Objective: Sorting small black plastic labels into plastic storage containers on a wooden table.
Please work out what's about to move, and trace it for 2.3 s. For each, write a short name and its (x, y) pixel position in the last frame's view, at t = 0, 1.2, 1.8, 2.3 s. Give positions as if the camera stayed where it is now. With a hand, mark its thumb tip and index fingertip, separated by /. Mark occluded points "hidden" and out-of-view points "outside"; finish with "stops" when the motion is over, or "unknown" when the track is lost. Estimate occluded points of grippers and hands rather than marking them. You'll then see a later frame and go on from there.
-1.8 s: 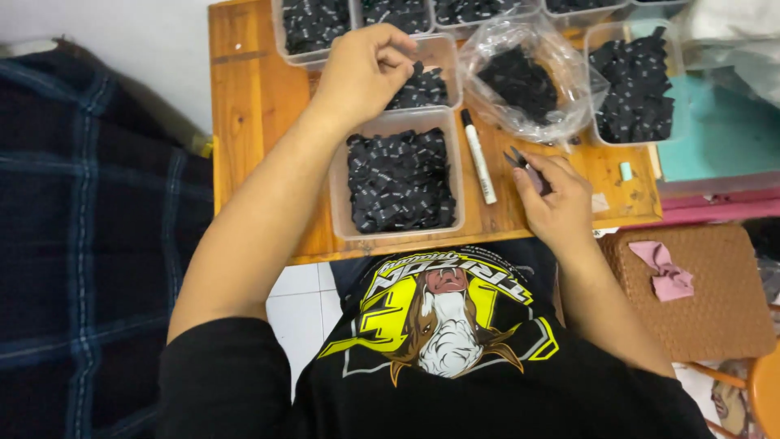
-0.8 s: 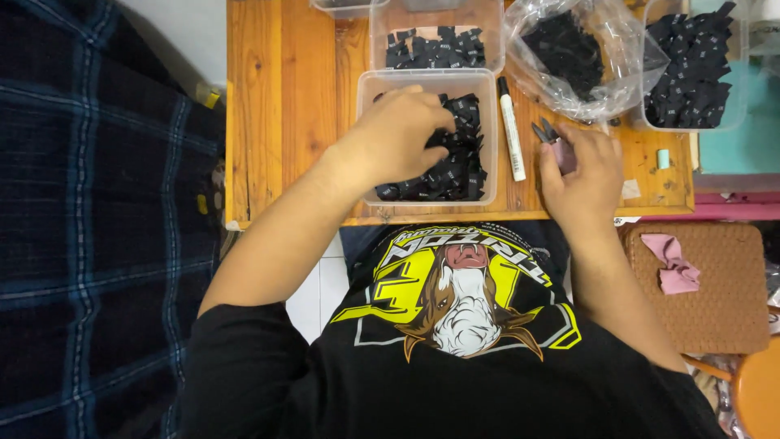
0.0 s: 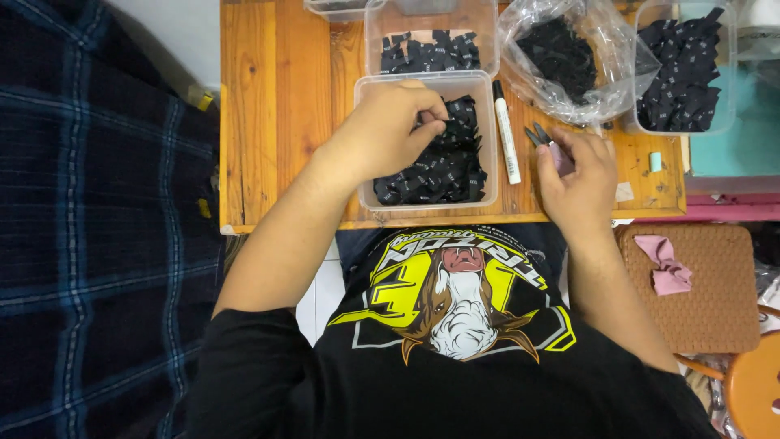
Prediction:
left hand: (438, 125)/(442, 126) (435, 124)/(447, 97) (442, 139)/(459, 113) (442, 139)/(460, 108)
right hand: (546, 149)/(554, 133) (540, 149)/(550, 131) (506, 140)/(510, 119) (469, 130)/(472, 134)

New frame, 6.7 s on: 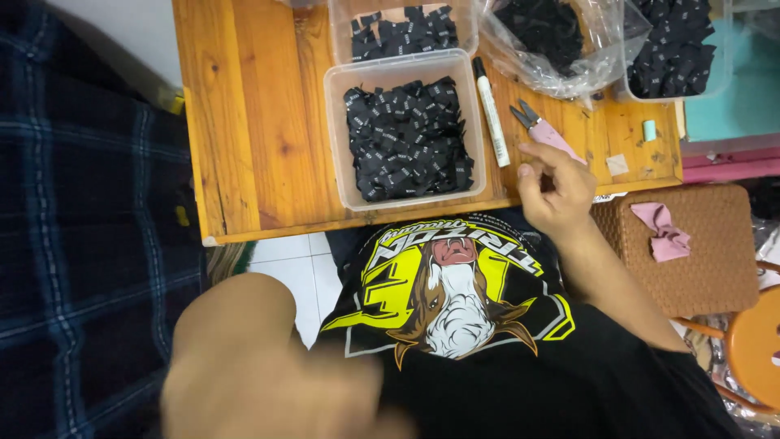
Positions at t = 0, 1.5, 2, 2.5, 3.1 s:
left hand: (610, 350)/(634, 378) (438, 117)/(432, 124) (419, 121)/(418, 96) (413, 108)/(407, 67) (405, 107)/(401, 75)
right hand: (523, 160)/(517, 149) (513, 163)/(508, 155) (521, 156)/(522, 145) (425, 113)/(423, 102) (431, 107)/(432, 100)

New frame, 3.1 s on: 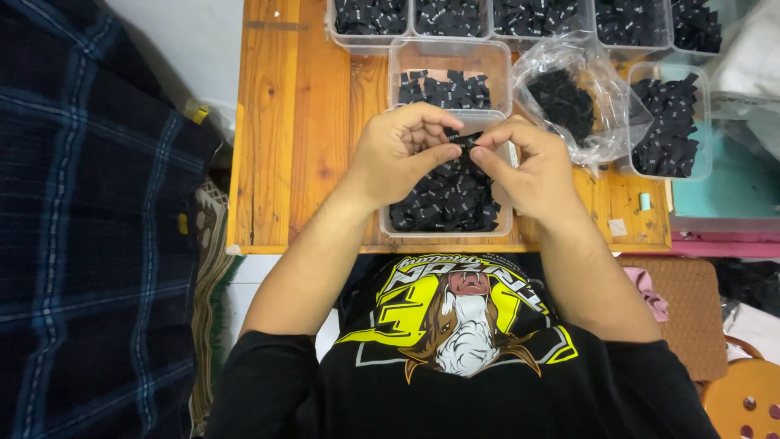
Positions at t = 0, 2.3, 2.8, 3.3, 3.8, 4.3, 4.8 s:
small black label: (464, 139) (495, 98) (482, 110) (484, 110) (471, 80) hidden hidden
left hand: (459, 148)/(459, 122) (491, 116)/(482, 100) (479, 115)/(476, 103) (468, 106)/(480, 102) (439, 82)/(447, 79) (430, 84)/(430, 96) (430, 86)/(432, 96)

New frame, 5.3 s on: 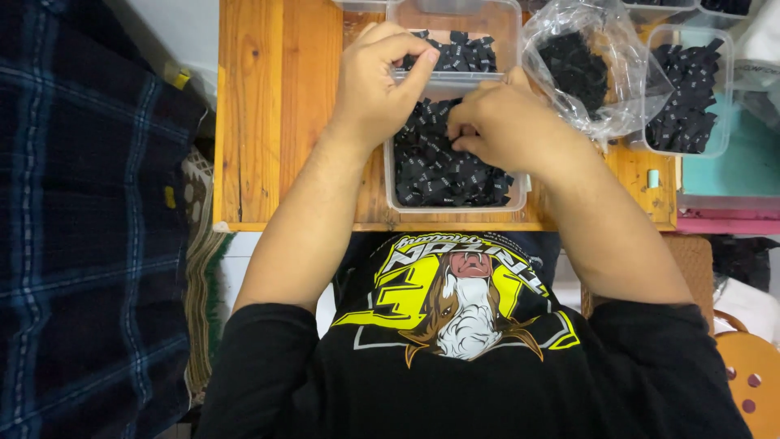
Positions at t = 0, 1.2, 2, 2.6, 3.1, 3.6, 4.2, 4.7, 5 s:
small black label: (456, 137) (454, 81) (476, 45) hidden hidden hidden hidden hidden hidden
small black label: hidden hidden hidden hidden (455, 159) (462, 100) (455, 87) (452, 84) (454, 61)
left hand: (432, 50)/(434, 62) (442, 94)/(450, 58) (439, 87)/(447, 56) (434, 82)/(445, 56) (434, 81)/(446, 59) (439, 86)/(452, 67) (444, 95)/(456, 56) (442, 97)/(455, 56) (436, 83)/(445, 46)
right hand: (459, 145)/(457, 142) (458, 95)/(462, 64) (471, 52)/(480, 19) (473, 49)/(476, 42) (457, 162)/(455, 159) (467, 111)/(463, 80) (463, 90)/(466, 59) (459, 95)/(463, 61) (463, 70)/(465, 37)

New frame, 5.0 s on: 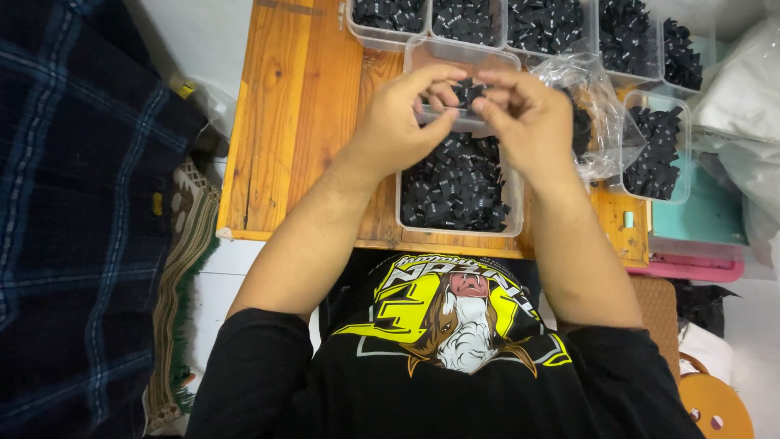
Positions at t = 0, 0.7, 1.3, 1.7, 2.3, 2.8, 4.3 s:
small black label: hidden hidden hidden (449, 170) (476, 62) hidden hidden
left hand: (453, 111)/(466, 80) (438, 86)/(446, 70) (434, 86)/(445, 73) (438, 89)/(447, 77) (439, 91)/(448, 81) (439, 88)/(450, 79) (452, 106)/(460, 90)
right hand: (475, 103)/(479, 75) (461, 135)/(468, 128) (444, 191)/(444, 167) (446, 180)/(451, 174) (473, 68)/(477, 67) (475, 105)/(470, 91) (480, 139)/(467, 113)

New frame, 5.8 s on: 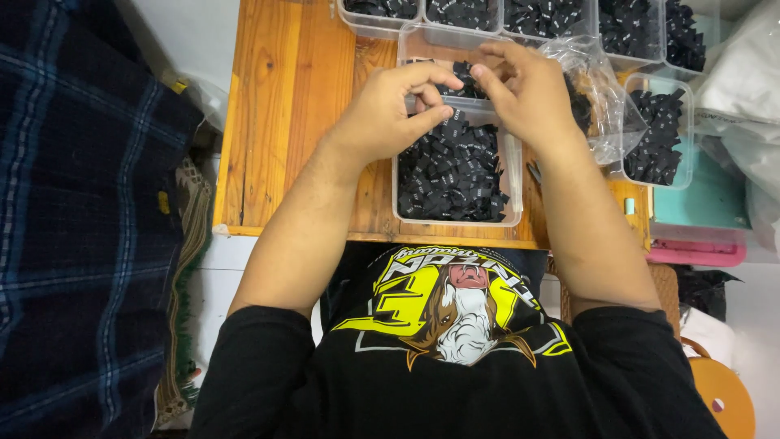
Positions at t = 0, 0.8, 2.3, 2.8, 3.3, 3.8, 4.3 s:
small black label: hidden hidden (465, 118) (453, 107) (461, 111) (483, 82) hidden
left hand: (450, 110)/(459, 89) (440, 93)/(451, 72) (463, 128)/(457, 121) (457, 112)/(453, 117) (457, 111)/(457, 110) (445, 86)/(448, 88) (443, 85)/(444, 87)
right hand: (477, 73)/(476, 53) (482, 80)/(481, 60) (468, 131)/(465, 106) (462, 148)/(459, 105) (463, 119)/(468, 124) (491, 88)/(487, 87) (469, 198)/(468, 157)

